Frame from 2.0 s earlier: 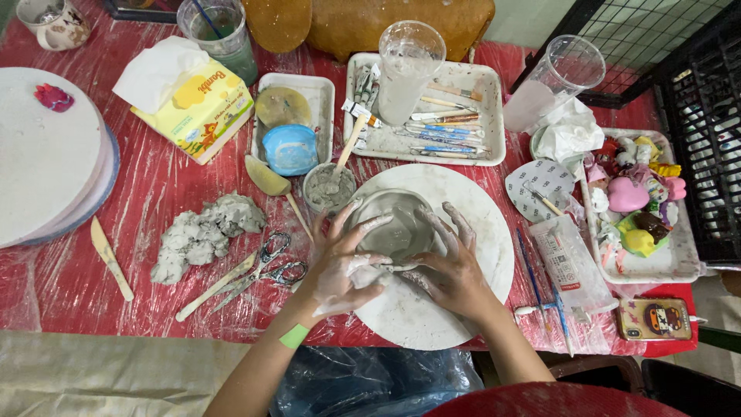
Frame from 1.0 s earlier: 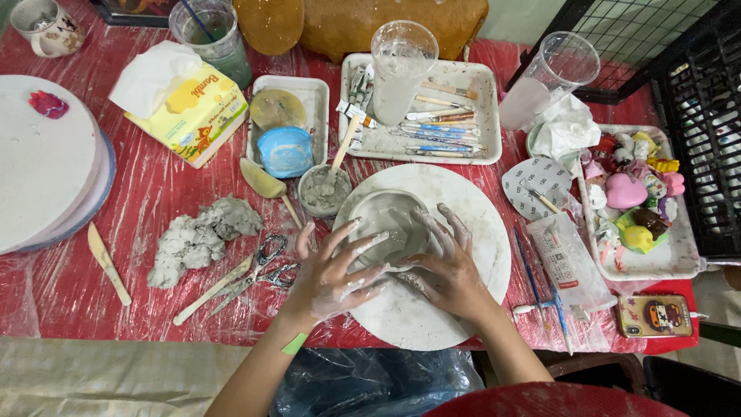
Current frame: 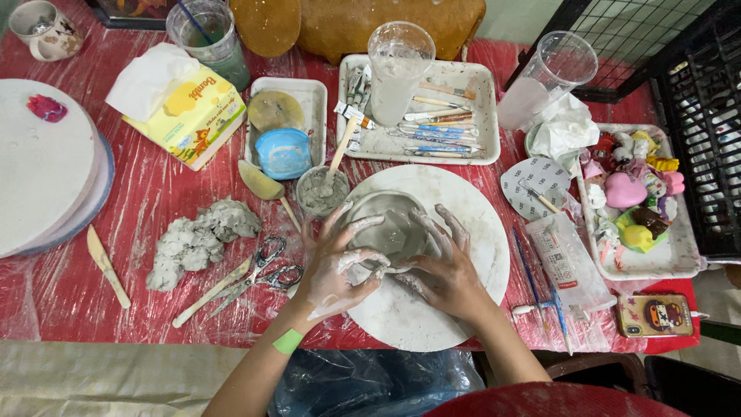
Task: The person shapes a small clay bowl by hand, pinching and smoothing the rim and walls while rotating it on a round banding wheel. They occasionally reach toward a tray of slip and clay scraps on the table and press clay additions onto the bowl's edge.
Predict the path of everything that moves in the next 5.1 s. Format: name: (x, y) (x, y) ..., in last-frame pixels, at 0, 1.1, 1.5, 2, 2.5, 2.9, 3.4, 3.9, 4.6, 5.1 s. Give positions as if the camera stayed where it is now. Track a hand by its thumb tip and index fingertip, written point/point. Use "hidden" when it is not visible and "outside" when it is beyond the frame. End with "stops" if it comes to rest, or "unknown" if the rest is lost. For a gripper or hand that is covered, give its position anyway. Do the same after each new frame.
left hand: (378, 280)/(382, 267) (375, 290)/(373, 268) (376, 284)/(373, 269) (377, 292)/(375, 267) (396, 282)/(395, 276) (375, 289)/(381, 275) (357, 280)/(378, 277) (370, 283)/(372, 251) (370, 282)/(369, 266) (369, 283)/(377, 228)
right hand: (413, 279)/(403, 263) (401, 283)/(398, 266) (406, 286)/(397, 266) (418, 287)/(408, 256) (418, 278)/(416, 257) (424, 276)/(417, 258) (417, 277)/(420, 257) (386, 288)/(390, 279) (406, 291)/(402, 281) (385, 283)/(383, 267)

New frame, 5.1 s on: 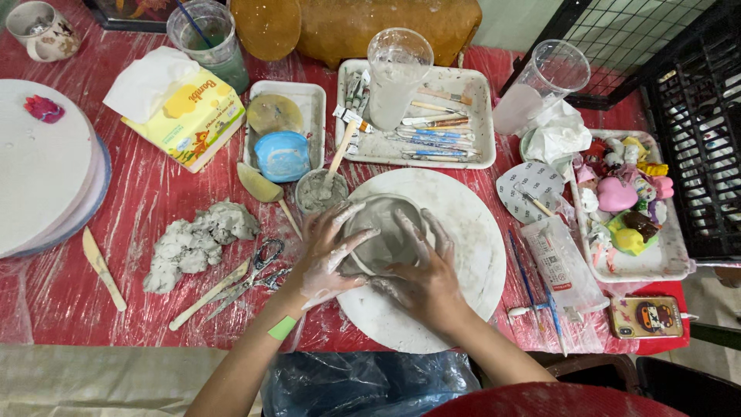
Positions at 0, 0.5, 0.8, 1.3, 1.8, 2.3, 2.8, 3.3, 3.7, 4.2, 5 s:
small grey clay bowl: (383, 235) (384, 259) (408, 294) (444, 296) (448, 299) (455, 278) stops
left hand: (366, 285)/(375, 230) (403, 330)/(333, 248) (382, 322)/(347, 258) (414, 265)/(426, 232) (423, 291)/(436, 246) (309, 248)/(301, 215) (203, 229)/(184, 205) (211, 233)/(194, 212) (259, 232)/(237, 198) (415, 262)/(422, 231) (311, 241)/(309, 212)
right hand: (382, 285)/(380, 269) (464, 271)/(465, 249) (468, 294)/(465, 275) (457, 263)/(455, 245) (474, 289)/(470, 259) (487, 249)/(495, 225) (244, 197)/(220, 180) (228, 187)/(215, 184) (353, 283)/(353, 256) (481, 270)/(481, 254) (378, 269)/(377, 256)

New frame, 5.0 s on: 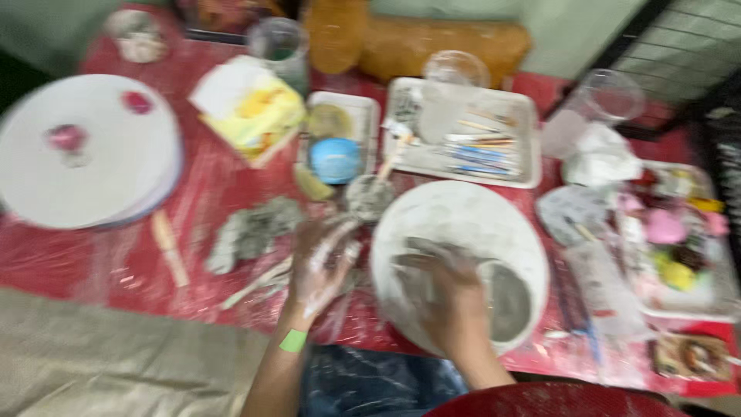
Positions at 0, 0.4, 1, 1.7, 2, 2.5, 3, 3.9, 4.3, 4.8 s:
small pinch of grey clay: hidden hidden hidden (455, 301) (459, 297) (457, 297) (463, 294) (304, 212) (291, 211) (288, 220)
left hand: (350, 247)/(351, 219) (262, 238)/(245, 207) (264, 238)/(247, 212) (439, 320)/(449, 298) (446, 309)/(453, 289) (449, 301)/(455, 287) (425, 285)/(433, 276) (246, 246)/(245, 234) (244, 230)/(232, 218) (281, 234)/(270, 216)
right hand: (412, 280)/(413, 267) (289, 193)/(284, 181) (290, 193)/(276, 179) (455, 309)/(462, 297) (469, 313)/(474, 291) (466, 310)/(469, 296) (462, 302)/(461, 288) (302, 222)/(297, 205) (294, 218)/(287, 205) (297, 225)/(288, 210)

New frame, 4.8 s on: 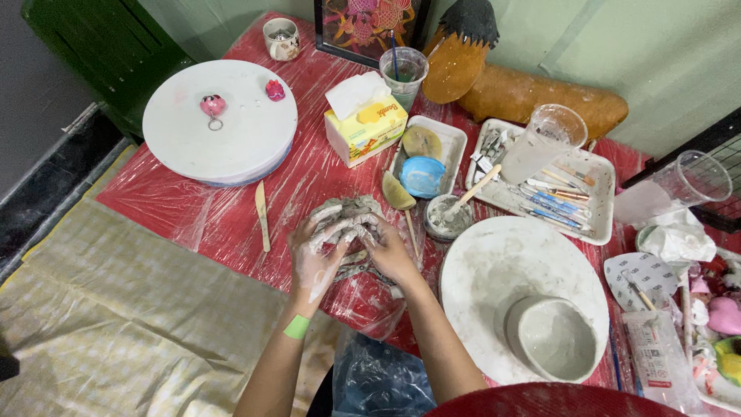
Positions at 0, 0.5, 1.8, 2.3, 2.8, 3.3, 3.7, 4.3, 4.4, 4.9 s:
small grey clay bowl: (552, 338) (552, 338) (552, 338) (547, 371) (542, 369) (539, 368) (535, 368) (542, 369) stops
left hand: (347, 239)/(342, 221) (322, 236)/(325, 224) (491, 321)/(496, 299) (542, 334)/(561, 316) (535, 345)/(555, 310) (531, 339)/(553, 304) (527, 338)/(554, 300) (526, 336)/(562, 303) stops
right hand: (357, 234)/(352, 219) (369, 224)/(361, 201) (579, 366)/(589, 350) (550, 357)/(557, 346) (545, 355)/(571, 340) (549, 360)/(567, 338) (541, 359)/(567, 342) (547, 356)/(570, 333) (542, 352)/(568, 331) (549, 358)/(575, 332)

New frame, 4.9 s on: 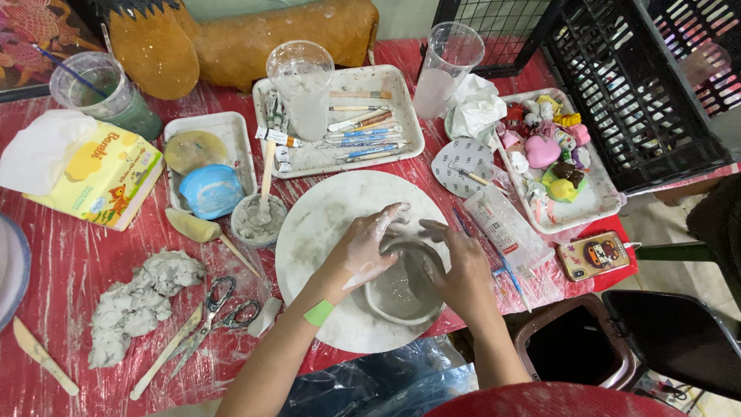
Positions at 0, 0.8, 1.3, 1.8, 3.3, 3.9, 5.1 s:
left hand: (398, 256)/(408, 204) (393, 228)/(402, 209) (399, 242)/(405, 227) (389, 238)/(395, 223) (392, 243)/(398, 225) (404, 255)/(411, 223) (370, 250)/(374, 216)
right hand: (419, 257)/(425, 224) (414, 252)/(421, 215) (418, 256)/(421, 238) (428, 252)/(426, 223) (458, 255)/(440, 247) (451, 257)/(430, 250) (426, 282)/(435, 255)

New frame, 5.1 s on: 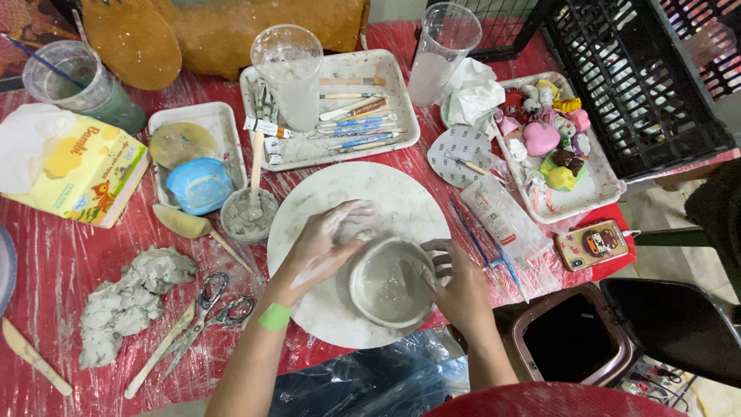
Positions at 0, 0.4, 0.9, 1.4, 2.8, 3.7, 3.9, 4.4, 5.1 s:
small grey clay bowl: (393, 283) (409, 263) (409, 228) (409, 229) (403, 227) stops
left hand: (366, 241)/(369, 206) (338, 261)/(335, 236) (378, 221)/(370, 195) (382, 203)/(377, 194) (358, 199)/(364, 174) (355, 205)/(359, 173) stops
right hand: (423, 272)/(432, 245) (432, 245)/(431, 214) (411, 200)/(413, 181) (412, 203)/(405, 184) (402, 220)/(403, 180) (382, 231)/(382, 193) (389, 222)/(391, 185) (393, 228)/(387, 203) (397, 240)/(392, 216)

